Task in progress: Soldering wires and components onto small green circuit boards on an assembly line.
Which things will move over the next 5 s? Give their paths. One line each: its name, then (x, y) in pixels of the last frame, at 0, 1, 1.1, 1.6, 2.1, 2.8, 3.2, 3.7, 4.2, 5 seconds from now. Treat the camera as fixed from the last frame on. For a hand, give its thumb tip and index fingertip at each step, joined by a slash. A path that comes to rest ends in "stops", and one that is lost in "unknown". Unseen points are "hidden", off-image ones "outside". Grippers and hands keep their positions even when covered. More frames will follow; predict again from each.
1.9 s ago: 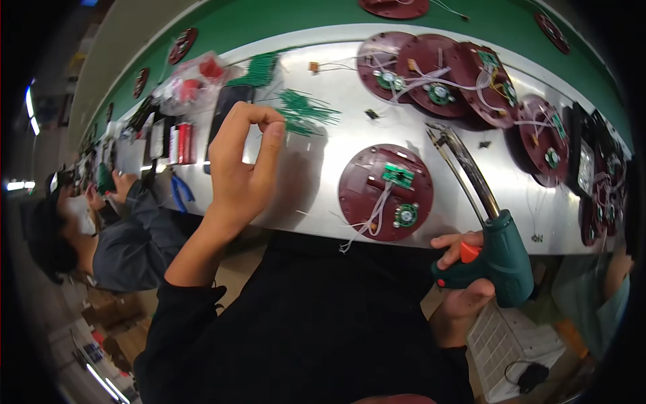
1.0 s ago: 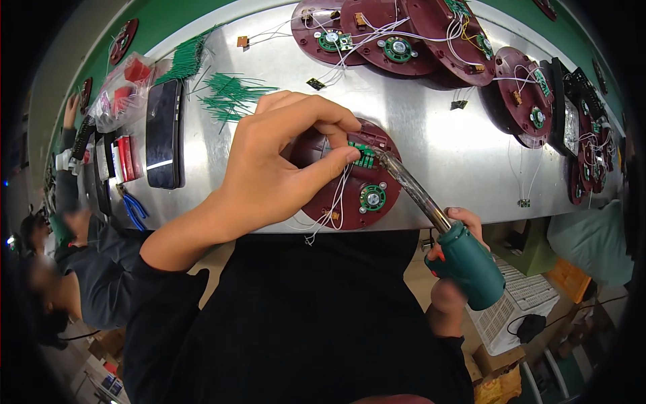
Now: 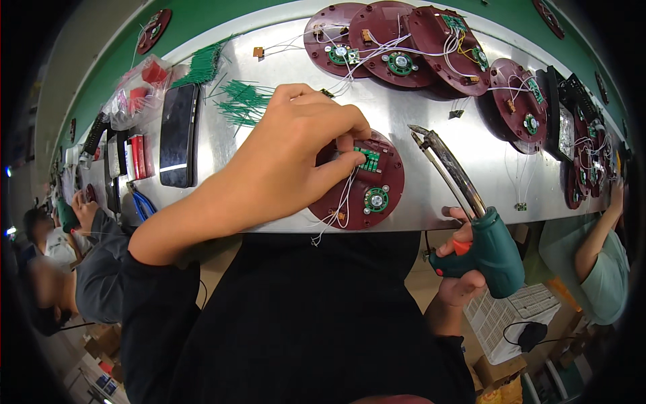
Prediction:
green soldering gun: (489, 245) (493, 250) (495, 252) (486, 259) (470, 255) (472, 254) (491, 255) (497, 249) (495, 247) (489, 246)
left hand: (350, 158)/(361, 137) (366, 149)/(362, 142) (371, 155)/(370, 150) (363, 161)/(353, 159) (360, 167)/(351, 164) (359, 163)/(350, 160) (361, 164)/(350, 160) (358, 161)/(351, 158) (360, 161)/(352, 157) (353, 222)/(389, 147)
right hand: (483, 284)/(460, 226) (486, 297)/(455, 230) (486, 297)/(455, 231) (479, 297)/(446, 254) (461, 286)/(441, 253) (457, 292)/(440, 252) (475, 300)/(444, 243) (464, 284)/(456, 233) (478, 294)/(456, 223) (480, 296)/(451, 224)

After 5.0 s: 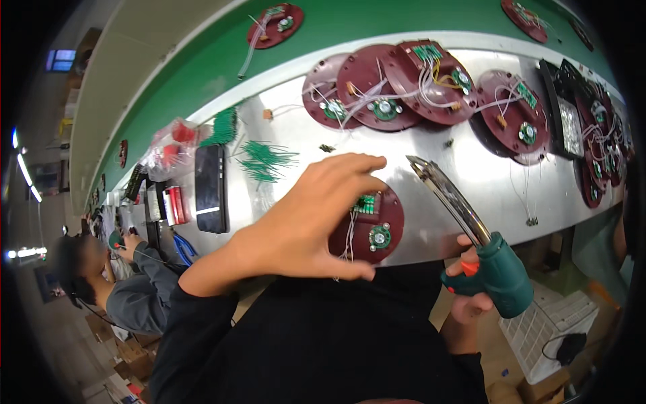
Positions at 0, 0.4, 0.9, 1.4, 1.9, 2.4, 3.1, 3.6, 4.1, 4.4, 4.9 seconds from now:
green soldering gun: (496, 268) (497, 262) (499, 255) (519, 258) (493, 239) (500, 241) (506, 266) (475, 278) (471, 277) (475, 277) (505, 270)
maroon disc with circuit board: (363, 222) (260, 119) (185, 48) (185, 48) (185, 48) (185, 48) hidden hidden hidden hidden hidden
maroon disc with circuit board: (276, 25) (276, 25) (305, 11) (327, 211) (353, 221) stops
left hand: (361, 258)/(383, 189) (268, 157)/(266, 60) (316, 26)/outside (332, 256)/(334, 159) (283, 147)/(273, 140) (281, 143)/(278, 140) (320, 172)/(315, 162) (353, 202)/(358, 174) stops
right hand: (485, 319)/(460, 250) (487, 307)/(465, 244) (492, 302)/(471, 239) (510, 301)/(484, 241) (488, 292)/(455, 224) (497, 291)/(460, 229) (491, 318)/(471, 248) (461, 314)/(446, 278) (451, 312)/(449, 275) (454, 313)/(450, 275) (491, 318)/(469, 258)

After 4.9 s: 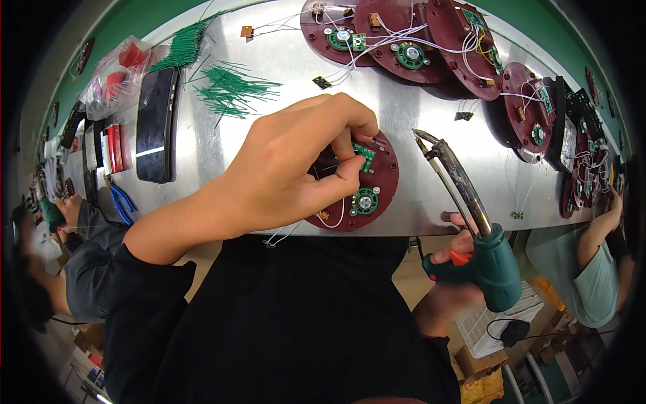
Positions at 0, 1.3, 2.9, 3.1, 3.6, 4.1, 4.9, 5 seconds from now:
green soldering gun: (493, 261) (483, 263) (460, 258) (458, 259) (469, 259) (476, 256) (483, 244) (483, 245)
maroon disc with circuit board: (350, 180) (350, 180) (350, 180) (350, 180) (350, 180) (350, 180) (268, 84) (254, 44)
left hand: (344, 159)/(362, 130) (368, 164)/(356, 156) (355, 163)/(346, 157) (355, 162)/(346, 156) (356, 162)/(346, 156) (352, 160)/(342, 153) (264, 153)/(283, 54) (254, 94)/(252, 11)
right hand: (479, 307)/(453, 238) (476, 303)/(439, 239) (446, 299)/(426, 250) (444, 298)/(427, 251) (460, 290)/(433, 250) (461, 292)/(432, 243) (475, 287)/(457, 220) (474, 286)/(458, 219)

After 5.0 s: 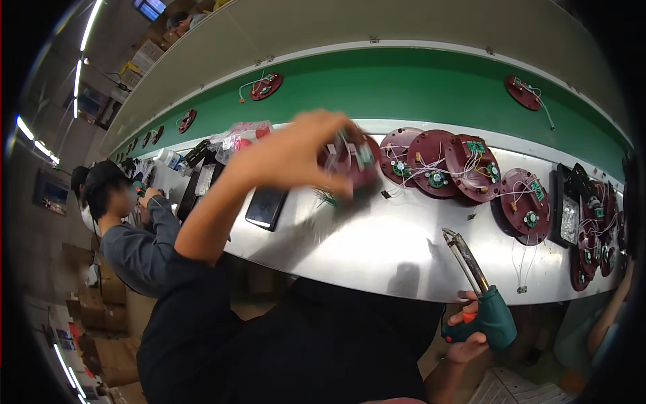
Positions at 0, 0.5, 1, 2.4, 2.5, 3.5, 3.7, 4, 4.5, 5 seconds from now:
green soldering gun: (492, 313) (494, 310) (491, 310) (483, 276) (485, 279) (476, 314) (478, 310) (469, 320) (462, 324) (462, 325)
maroon disc with circuit board: (348, 164) (578, 144) stops
maroon disc with circuit board: (266, 86) (277, 84) (284, 83) (374, 253) (374, 253) (386, 247) (384, 238) stops
left hand: (345, 193)/(348, 141) (306, 82)/(286, 63) (288, 90)/(269, 78) (321, 200)/(317, 196) (321, 201)/(317, 197) (390, 245)/(402, 230) (388, 236)/(399, 222) stops
right hand: (481, 344)/(473, 298) (482, 341)/(477, 295) (481, 341)/(469, 299) (474, 311)/(453, 270) (476, 311)/(454, 270) (457, 344)/(453, 295) (458, 338)/(454, 296) (452, 337)/(443, 316) (444, 340)/(440, 323) (439, 341)/(443, 322)

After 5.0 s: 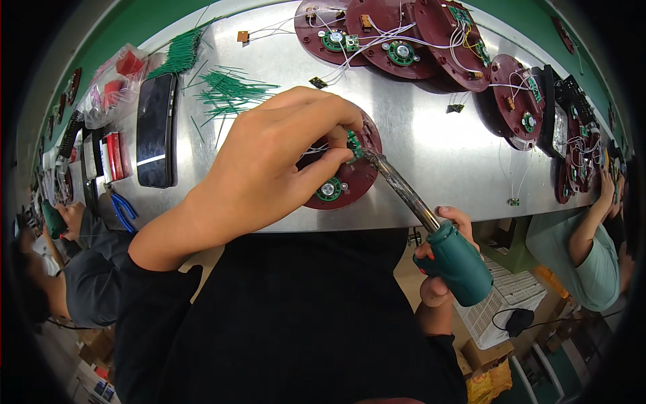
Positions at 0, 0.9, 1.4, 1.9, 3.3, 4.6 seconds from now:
green soldering gun: (454, 256) (453, 206) (472, 204) (483, 213) (466, 252) (500, 198)
maroon disc with circuit board: (333, 157) (332, 159) (346, 181) (352, 178) (353, 180) (334, 194)
left hand: (335, 153)/(351, 124) (332, 154)/(349, 128) (328, 153)/(349, 135) (360, 153)/(364, 138) (368, 160)/(354, 158) (358, 172)/(344, 164)
right hand: (434, 286)/(425, 244) (443, 268)/(401, 183) (455, 265)/(422, 177) (469, 271)/(431, 176) (452, 283)/(435, 240) (496, 239)/(468, 180)

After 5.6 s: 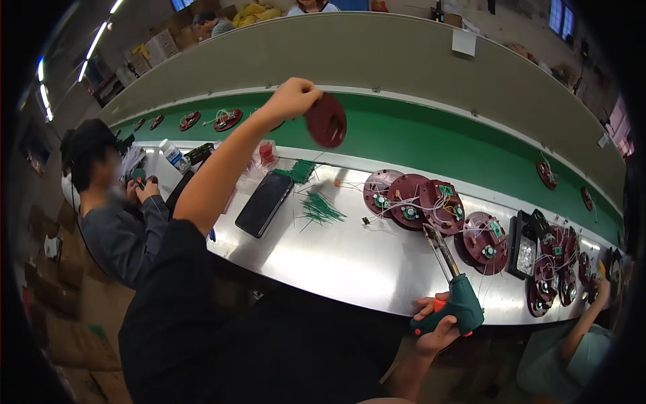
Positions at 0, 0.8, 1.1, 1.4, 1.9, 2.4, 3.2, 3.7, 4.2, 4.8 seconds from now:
green soldering gun: (461, 299) (462, 303) (464, 306) (465, 303) (437, 289) (451, 294) (448, 327) (435, 328) (436, 330) (452, 326)
maroon disc with circuit board: (325, 119) (391, 111) (391, 111) (391, 111) (391, 111) (391, 111) hidden hidden hidden hidden
maroon disc with circuit board: hidden (295, 116) (327, 197) (337, 289) (373, 276) stops
left hand: (322, 98)/(319, 105) (306, 127)/(299, 108) (313, 230)/(340, 175) (328, 321)/(363, 274) (354, 285)/(342, 255) (311, 228)/(305, 228) (373, 252)/(375, 241) (365, 259)/(373, 248) stops
right hand: (453, 323)/(440, 295) (453, 326)/(441, 295) (456, 328)/(442, 298) (459, 326)/(444, 299) (433, 313)/(417, 287) (441, 319)/(431, 289) (436, 340)/(428, 314) (425, 335)/(412, 338) (422, 339)/(415, 332) (442, 345)/(426, 325)

